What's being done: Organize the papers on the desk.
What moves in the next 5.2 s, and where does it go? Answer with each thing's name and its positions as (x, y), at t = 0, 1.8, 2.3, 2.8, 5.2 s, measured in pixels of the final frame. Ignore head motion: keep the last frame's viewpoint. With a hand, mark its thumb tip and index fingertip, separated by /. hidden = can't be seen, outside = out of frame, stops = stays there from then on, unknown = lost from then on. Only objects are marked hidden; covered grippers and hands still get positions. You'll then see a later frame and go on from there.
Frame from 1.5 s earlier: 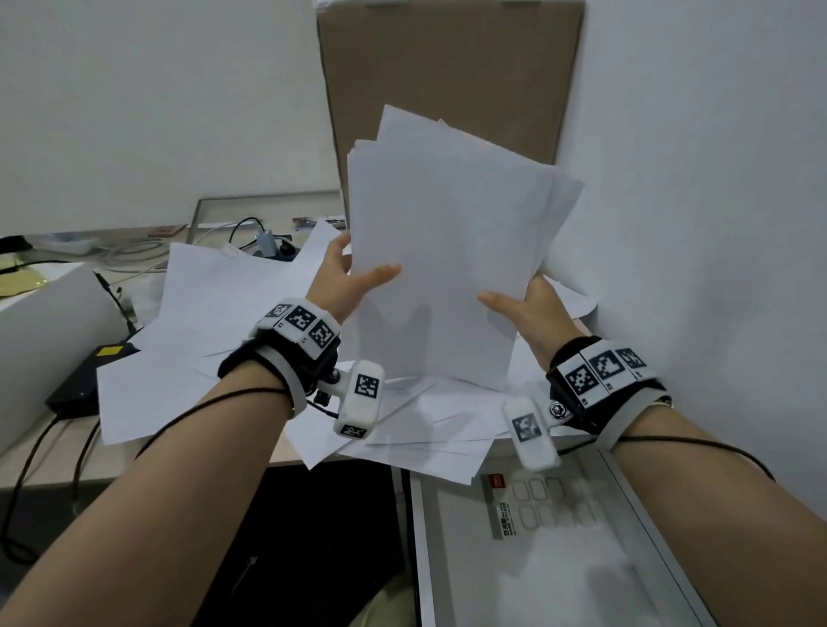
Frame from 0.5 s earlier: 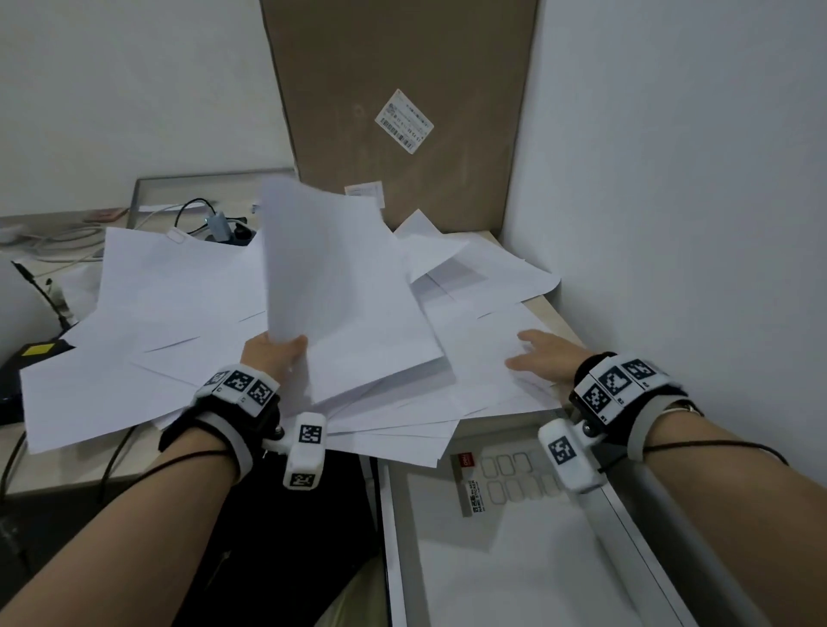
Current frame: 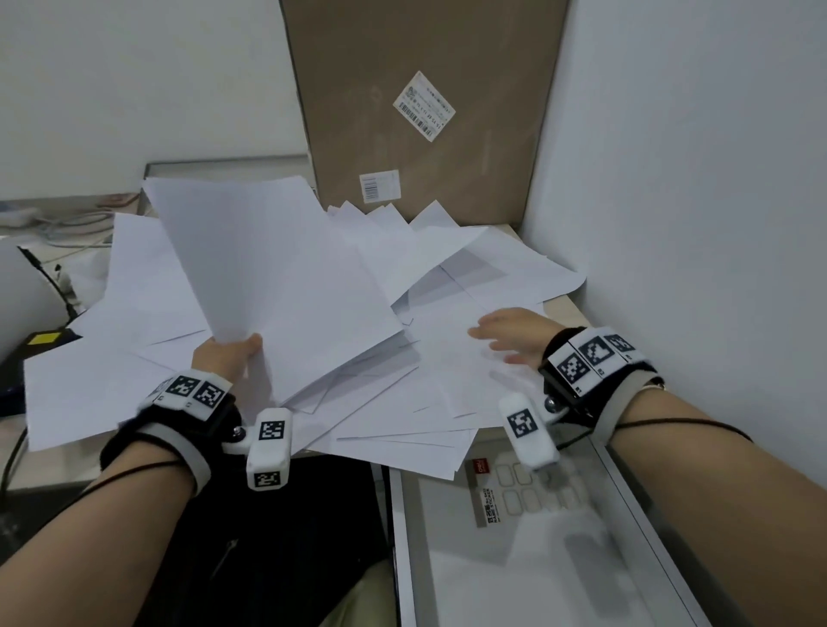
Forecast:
stack of white paper: (278, 284) (127, 291) (175, 299) (172, 299) hidden
few white paper sheets: hidden (340, 285) (340, 285) (327, 276) (518, 258)
left hand: (258, 337)/(241, 342) (137, 346)/(124, 358) (174, 351)/(164, 363) (176, 351)/(168, 360) unknown
right hand: (468, 331)/(479, 325) (378, 312)/(394, 306) (380, 320)/(396, 316) (356, 300)/(357, 302) (564, 328)/(567, 327)

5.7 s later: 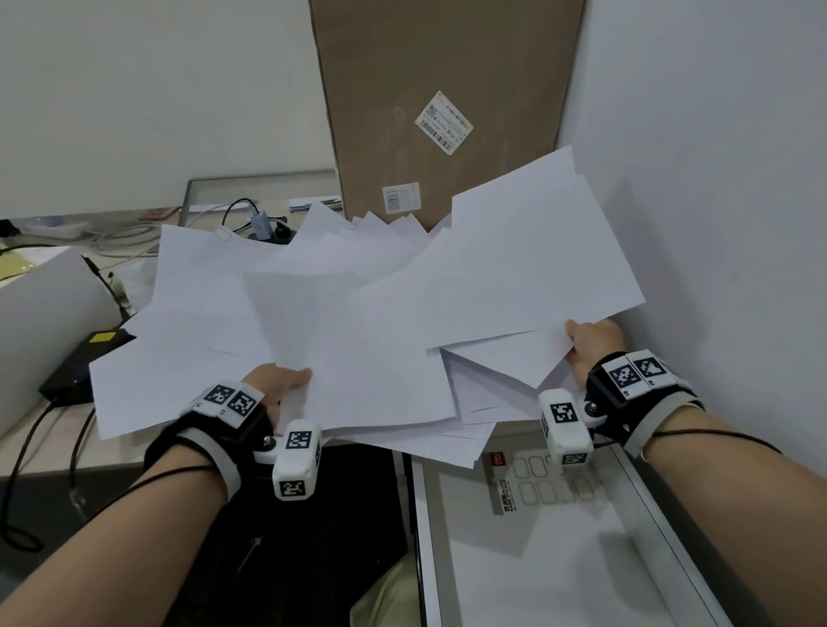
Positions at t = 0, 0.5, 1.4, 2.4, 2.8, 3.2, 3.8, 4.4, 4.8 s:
stack of white paper: (351, 352) (328, 333) (315, 332) (325, 291) (376, 319) (421, 372) (429, 172) (432, 224) (431, 265)
few white paper sheets: (526, 260) (522, 254) (450, 325) (448, 328) (482, 325) hidden hidden hidden hidden
left hand: (312, 375)/(304, 379) (302, 360)/(298, 381) (338, 362)/(340, 372) (337, 370)/(338, 363) (336, 368)/(339, 364) (389, 368)/(376, 377) (400, 234)/(377, 211) (381, 227)/(361, 212) (391, 258)/(362, 238)

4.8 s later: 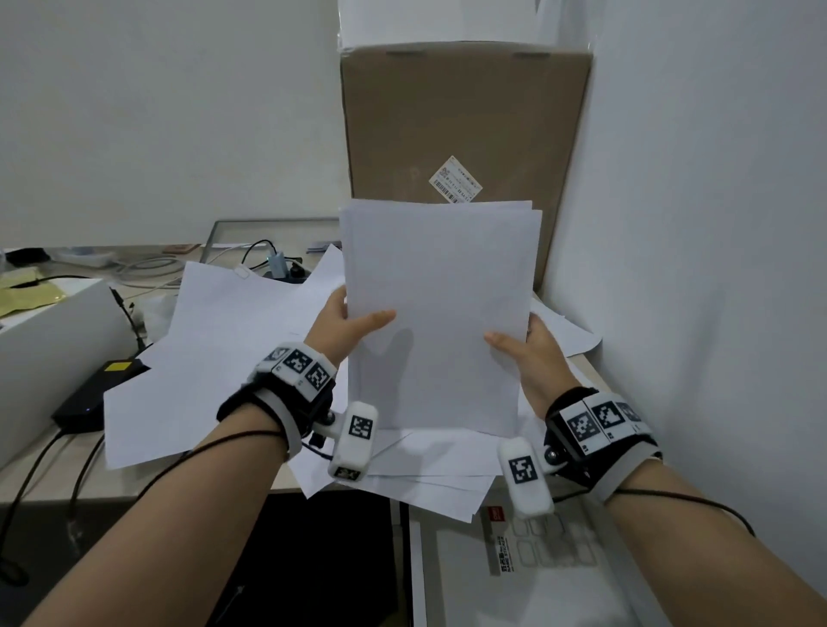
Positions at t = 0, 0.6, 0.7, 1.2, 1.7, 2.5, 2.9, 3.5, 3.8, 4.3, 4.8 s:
stack of white paper: (437, 317) (429, 318) (424, 318) (387, 346) (398, 334) (385, 343) (383, 344) (368, 335) (351, 352) (341, 347) (341, 349)
loose bunch of white paper sheets: hidden hidden hidden (510, 392) (517, 400) (502, 369) (495, 368) (492, 373) (477, 381) (485, 358) (530, 324)
left hand: (400, 310)/(373, 287) (398, 371)/(382, 370) (388, 370)/(374, 371) (360, 390)/(344, 396) (377, 373)/(364, 381) (373, 376)/(358, 386) (367, 376)/(352, 387) (354, 372)/(337, 381) (333, 386)/(318, 396) (327, 384)/(316, 391) (328, 391)/(316, 399)
right hand: (485, 335)/(500, 309) (473, 364)/(482, 351) (493, 375)/(503, 357) (504, 429)/(529, 406) (549, 378)/(553, 374) (487, 417)/(485, 405) (528, 391)/(546, 392) (522, 397)/(533, 397) (484, 395)/(508, 396) (543, 378)/(548, 381) (603, 344)/(599, 343)

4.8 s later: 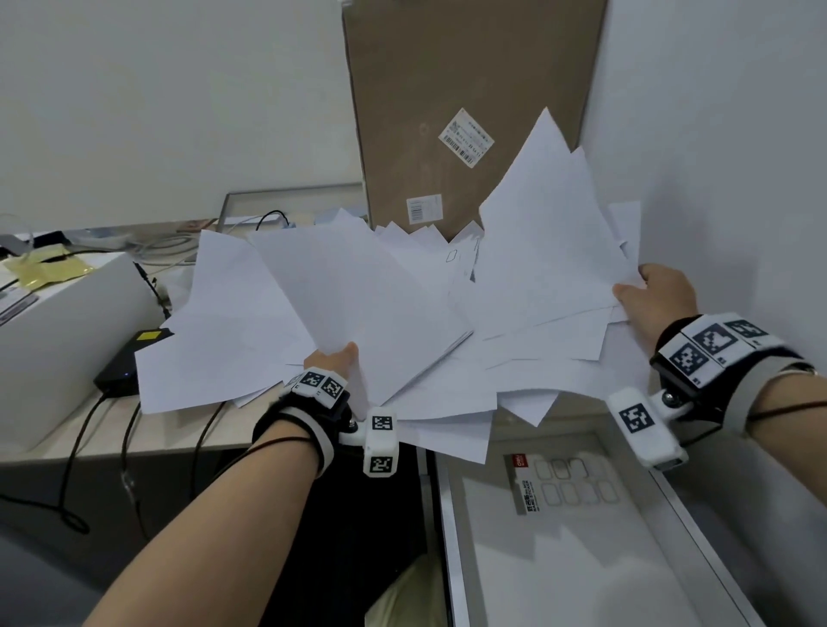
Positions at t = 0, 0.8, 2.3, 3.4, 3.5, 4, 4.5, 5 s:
stack of white paper: (362, 308) (378, 359) (362, 342) (364, 345) (369, 350) (417, 335) (433, 337) (397, 326)
loose bunch of white paper sheets: (549, 271) (519, 238) (486, 343) (482, 348) (481, 343) hidden hidden hidden
single white paper sheet: hidden hidden hidden hidden hidden (555, 299) (555, 299) (532, 298)
left hand: (352, 347)/(340, 357) (365, 365)/(352, 379) (372, 366)/(351, 380) (348, 353)/(340, 378) (341, 349)/(332, 379) (375, 347)/(370, 376) (377, 349)/(361, 370) (368, 362)/(355, 364)
right hand: (625, 285)/(620, 285) (568, 260)/(569, 258) (531, 365)/(546, 368) (538, 379)/(537, 374) (539, 371)/(542, 366) (507, 353)/(523, 341) (521, 356)/(527, 360) (528, 324)/(533, 339)

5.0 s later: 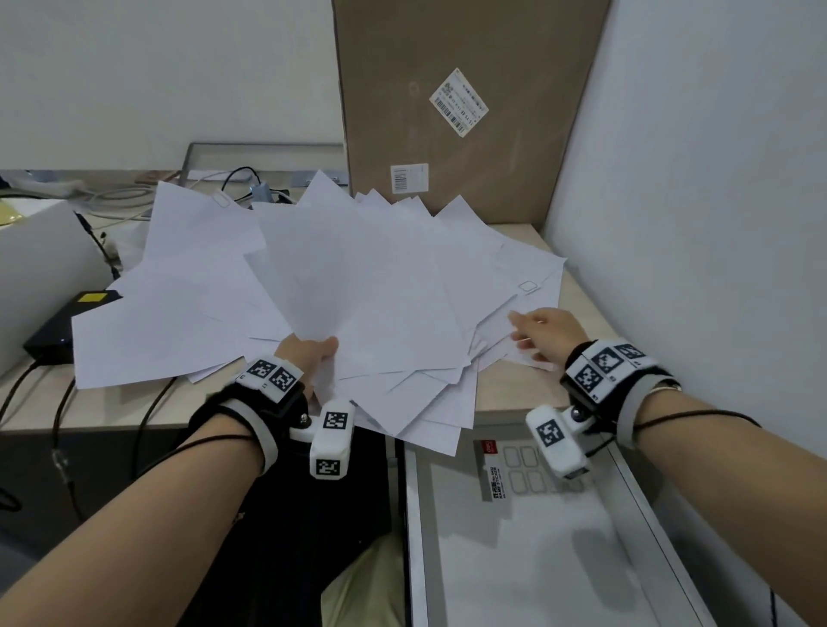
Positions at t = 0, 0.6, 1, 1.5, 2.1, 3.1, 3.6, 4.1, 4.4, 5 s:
stack of white paper: (372, 304) (370, 319) (378, 335) (397, 327) (433, 280) (442, 297) (434, 297) (447, 178) (446, 196) (430, 210)
single white paper sheet: (517, 284) (553, 231) (450, 270) hidden hidden hidden hidden hidden hidden hidden
left hand: (338, 342)/(324, 343) (325, 354)/(317, 354) (342, 331)/(343, 352) (360, 359)/(345, 366) (375, 315)/(376, 316) (359, 291)/(353, 317) (369, 313)/(365, 313) (395, 215)/(389, 196) (391, 205)/(376, 207) (385, 205)/(367, 202)
right hand: (511, 311)/(514, 327) (598, 265)/(589, 271) (502, 296)/(488, 290) (502, 358)/(476, 343) (518, 286)/(518, 283) (543, 289)/(537, 281) (502, 308)/(503, 305) (503, 206)/(504, 197) (490, 224)/(489, 214) (475, 221)/(475, 219)

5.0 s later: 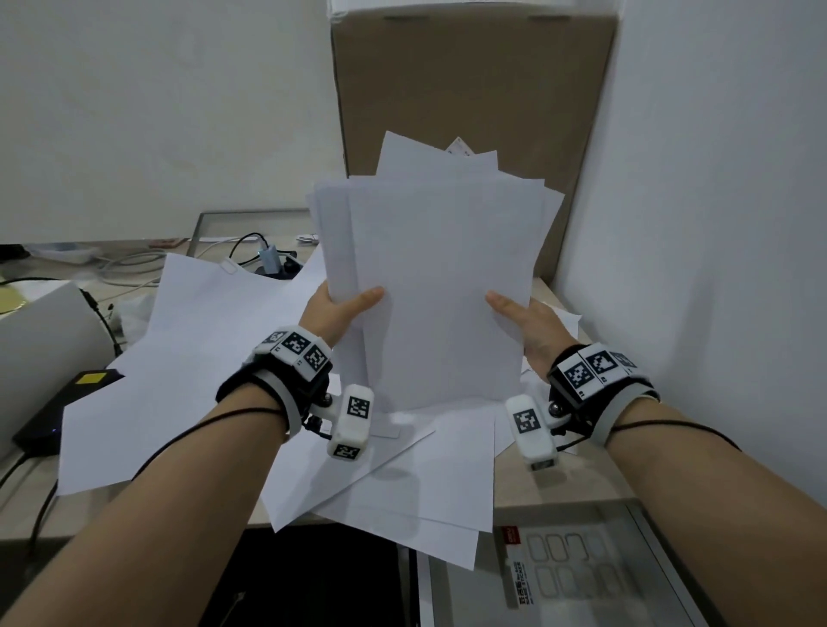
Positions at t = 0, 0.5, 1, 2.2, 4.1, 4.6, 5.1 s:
stack of white paper: (437, 284) (429, 285) (427, 292) (418, 295) (499, 366) (506, 360) (529, 357)
small bunch of white paper sheets: hidden hidden hidden hidden (359, 326) (376, 308) (391, 292)
left hand: (389, 285)/(371, 276) (380, 270)/(361, 252) (383, 274)/(341, 253) (364, 333)/(364, 331) (310, 353)/(308, 371) unknown
right hand: (484, 294)/(484, 289) (474, 292)/(497, 269) (478, 286)/(494, 275) (478, 370)/(474, 351) (546, 401)/(557, 394) (557, 395)/(562, 382) (583, 387)/(588, 373)

